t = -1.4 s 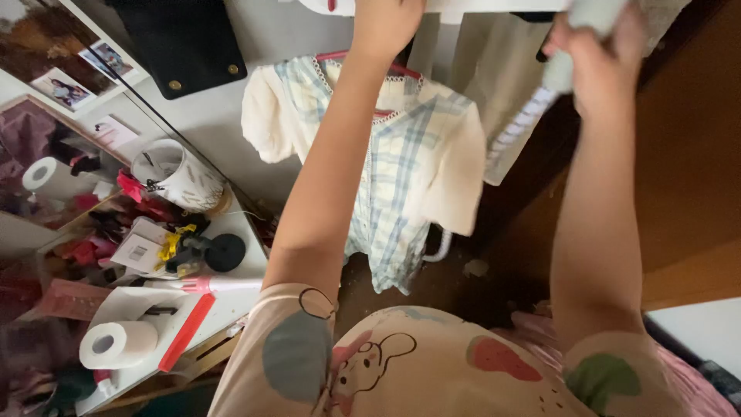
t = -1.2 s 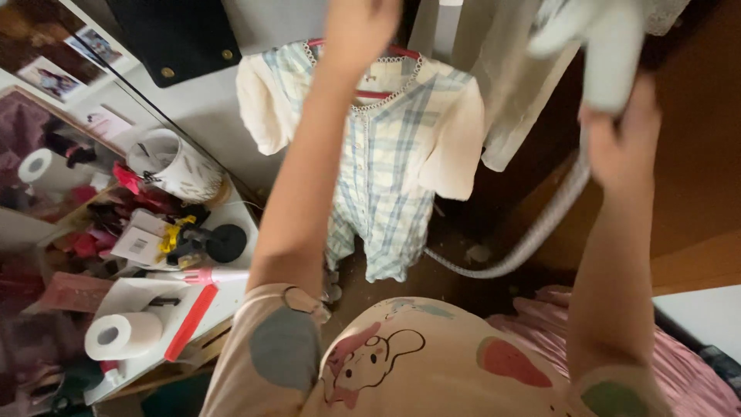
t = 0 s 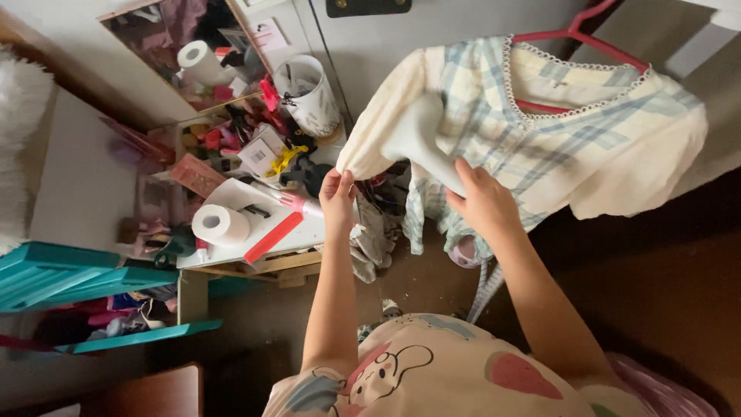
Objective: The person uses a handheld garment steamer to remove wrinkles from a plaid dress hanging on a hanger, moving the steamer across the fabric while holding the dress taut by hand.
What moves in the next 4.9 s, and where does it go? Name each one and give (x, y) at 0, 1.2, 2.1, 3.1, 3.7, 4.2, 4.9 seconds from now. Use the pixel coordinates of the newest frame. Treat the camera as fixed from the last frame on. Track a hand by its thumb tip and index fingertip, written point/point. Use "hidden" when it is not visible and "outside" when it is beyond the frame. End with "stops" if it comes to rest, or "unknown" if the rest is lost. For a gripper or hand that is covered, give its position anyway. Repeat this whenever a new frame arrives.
handheld garment steamer: (421, 139) (432, 127) (456, 146) (495, 180) (465, 163) (449, 179) (449, 156)
blue and cream plaid dress: (515, 151) (511, 144) (517, 158) (512, 167) (502, 174) (506, 179) (507, 165)
left hand: (346, 172)/(346, 171) (342, 188)/(344, 184) (352, 186)/(354, 184) (437, 193)/(433, 169) (429, 228)/(427, 222) stops
right hand: (447, 190)/(458, 160) (452, 184)/(461, 155) (468, 204)/(487, 177) (489, 226)/(506, 215) (466, 210)/(479, 208) (454, 217)/(469, 216) (452, 202)/(466, 204)

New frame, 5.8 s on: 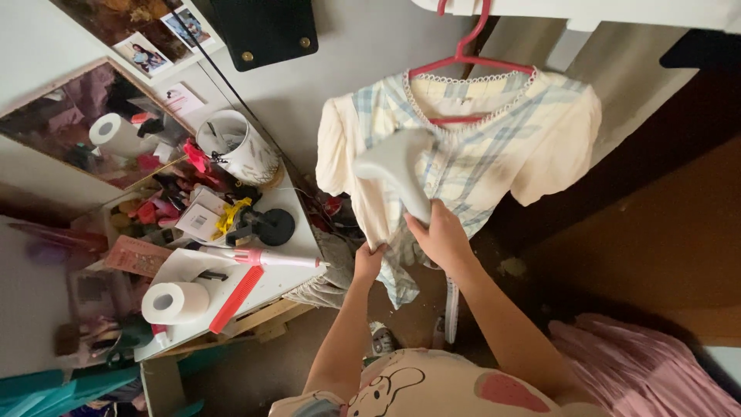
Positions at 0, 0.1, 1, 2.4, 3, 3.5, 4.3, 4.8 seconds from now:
handheld garment steamer: (399, 164) (396, 157) (390, 137) (424, 194) (415, 168) (386, 160) (398, 210) (483, 185)
blue and cream plaid dress: (442, 162) (440, 159) (449, 159) (442, 155) (439, 156) (440, 149) (443, 165) (426, 166)
right hand: (409, 218)/(427, 214) (404, 213)/(423, 210) (428, 198)/(444, 175) (454, 238)/(464, 218) (444, 219)/(460, 202) (412, 215)/(429, 203) (425, 248)/(439, 230) (484, 228)/(503, 219)

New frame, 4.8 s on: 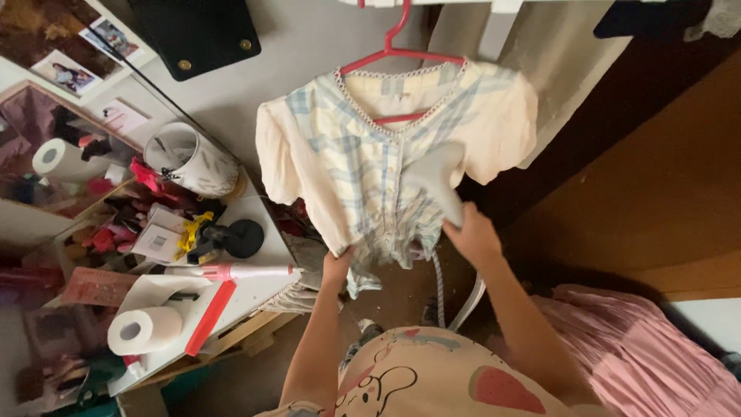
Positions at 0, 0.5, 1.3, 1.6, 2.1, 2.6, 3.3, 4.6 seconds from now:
handheld garment steamer: (438, 177) (443, 179) (440, 166) (421, 182) (419, 190) (432, 175) (455, 192) (409, 204)
left hand: (352, 247)/(347, 245) (366, 228)/(349, 223) (394, 206)/(390, 204) (382, 220)/(380, 213) (376, 229)/(374, 225) (373, 236)/(370, 231) (362, 238)/(360, 234) (367, 227)/(365, 224)
right hand: (445, 219)/(463, 207) (450, 221)/(468, 211) (442, 216)/(458, 209) (426, 227)/(441, 220) (425, 234)/(439, 221) (441, 224)/(459, 207) (466, 234)/(483, 224) (433, 241)/(443, 225)

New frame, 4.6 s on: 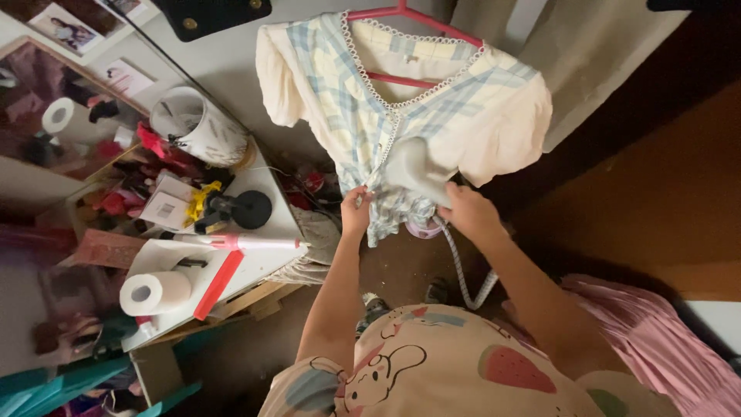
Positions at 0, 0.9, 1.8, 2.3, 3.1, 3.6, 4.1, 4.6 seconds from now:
handheld garment steamer: (415, 171) (416, 169) (426, 151) (420, 151) (532, 199) (500, 184) (518, 178) (535, 166)
blue and cream plaid dress: (391, 130) (393, 124) (393, 129) (388, 127) (399, 141) (408, 127) (399, 133) (418, 134)
left hand: (369, 195)/(367, 192) (364, 198)/(363, 195) (370, 200)/(369, 198) (370, 199)/(368, 198) (388, 190)/(378, 177) (583, 157)/(584, 152) (558, 159)/(559, 161) (630, 170)/(635, 170)
right hand: (438, 211)/(449, 195) (438, 212)/(449, 197) (440, 204)/(458, 194) (427, 197)/(445, 188) (527, 246)/(547, 236) (508, 249)/(529, 230) (527, 241)/(548, 220) (530, 205)/(548, 198)

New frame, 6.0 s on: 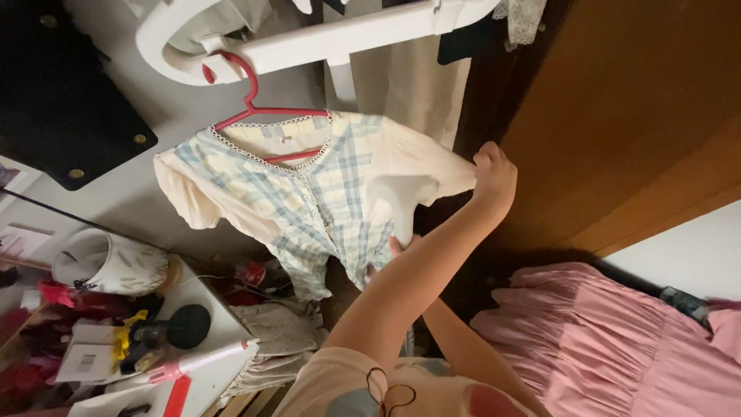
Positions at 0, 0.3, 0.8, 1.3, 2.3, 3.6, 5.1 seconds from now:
handheld garment steamer: (402, 199) (416, 187) (346, 190) (335, 193) (285, 228) (272, 251) (326, 223)
blue and cream plaid dress: (318, 195) (313, 194) (307, 200) (299, 196) (317, 197) (313, 204) (311, 200)
left hand: (488, 184)/(486, 176) (486, 183)/(485, 173) (491, 195)/(490, 190) (314, 242)/(292, 239) (260, 288)/(260, 276) (267, 291)/(265, 282) (323, 250)/(318, 248)
right hand: (383, 233)/(398, 227) (385, 234)/(400, 229) (354, 236)/(369, 229) (357, 238)/(369, 221) (316, 261)/(330, 247) (301, 285)/(316, 271) (341, 258)/(355, 245)

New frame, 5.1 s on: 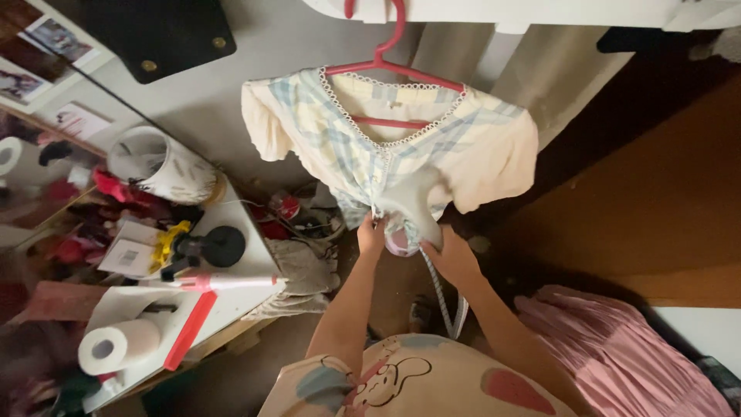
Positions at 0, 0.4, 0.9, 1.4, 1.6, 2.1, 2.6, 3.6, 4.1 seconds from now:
handheld garment steamer: (413, 199) (399, 201) (415, 188) (419, 168) (412, 195) (415, 177) (454, 146) (468, 154) (431, 214)
left hand: (385, 218)/(380, 214) (383, 229)/(382, 228) (378, 233)/(377, 229) (381, 232)/(382, 225) (380, 230)/(380, 227) (381, 232)/(382, 226) (381, 234)/(379, 228) (387, 233)/(380, 222) (330, 212)/(294, 195)
right hand: (421, 242)/(437, 231) (407, 242)/(421, 237) (423, 229)/(440, 226) (421, 215)/(435, 208) (419, 237)/(433, 235) (422, 220)/(437, 215) (457, 201)/(471, 188) (472, 210)/(492, 198) (442, 254)/(456, 235)

